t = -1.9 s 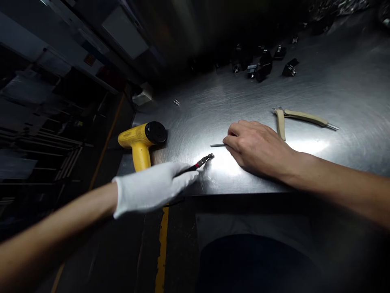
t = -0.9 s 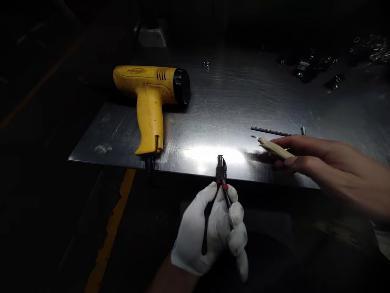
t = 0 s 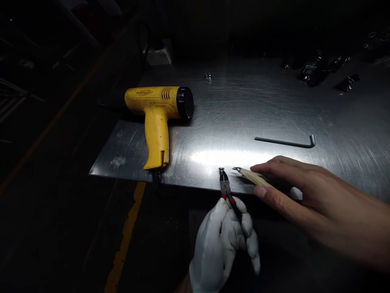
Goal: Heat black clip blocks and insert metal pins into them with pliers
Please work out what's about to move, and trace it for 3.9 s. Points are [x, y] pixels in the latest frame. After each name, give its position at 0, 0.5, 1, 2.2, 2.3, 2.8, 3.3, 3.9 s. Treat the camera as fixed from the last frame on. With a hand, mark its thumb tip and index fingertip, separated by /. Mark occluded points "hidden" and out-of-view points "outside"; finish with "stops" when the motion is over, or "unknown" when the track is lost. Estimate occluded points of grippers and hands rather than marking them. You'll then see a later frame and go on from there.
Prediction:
cream-handled pliers: [256, 180] [248, 184] [250, 185] [253, 183] [252, 183] [251, 182] [251, 178] [254, 183]
small metal pin: [221, 170] [222, 171] [224, 170] [224, 170] [224, 169] [223, 169] [224, 169] [230, 169]
left hand: [222, 199]/[244, 208] [233, 200]/[247, 194] [239, 204]/[237, 199] [238, 201]/[241, 191] [237, 201]/[242, 190] [231, 199]/[249, 211] [230, 197]/[246, 211] [235, 204]/[238, 198]
right hand: [257, 188]/[256, 184] [247, 191]/[256, 196] [247, 188]/[252, 193] [251, 189]/[255, 193] [249, 188]/[254, 194] [251, 184]/[252, 196] [252, 181]/[262, 195] [259, 188]/[252, 185]

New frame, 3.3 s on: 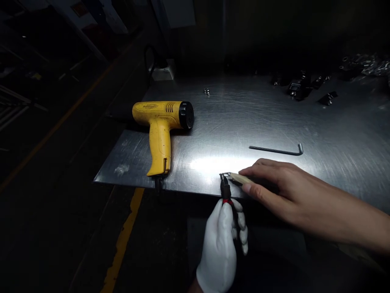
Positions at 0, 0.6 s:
left hand: [227, 202]/[243, 215] [233, 208]/[236, 203]
right hand: [246, 185]/[256, 198] [252, 191]/[246, 189]

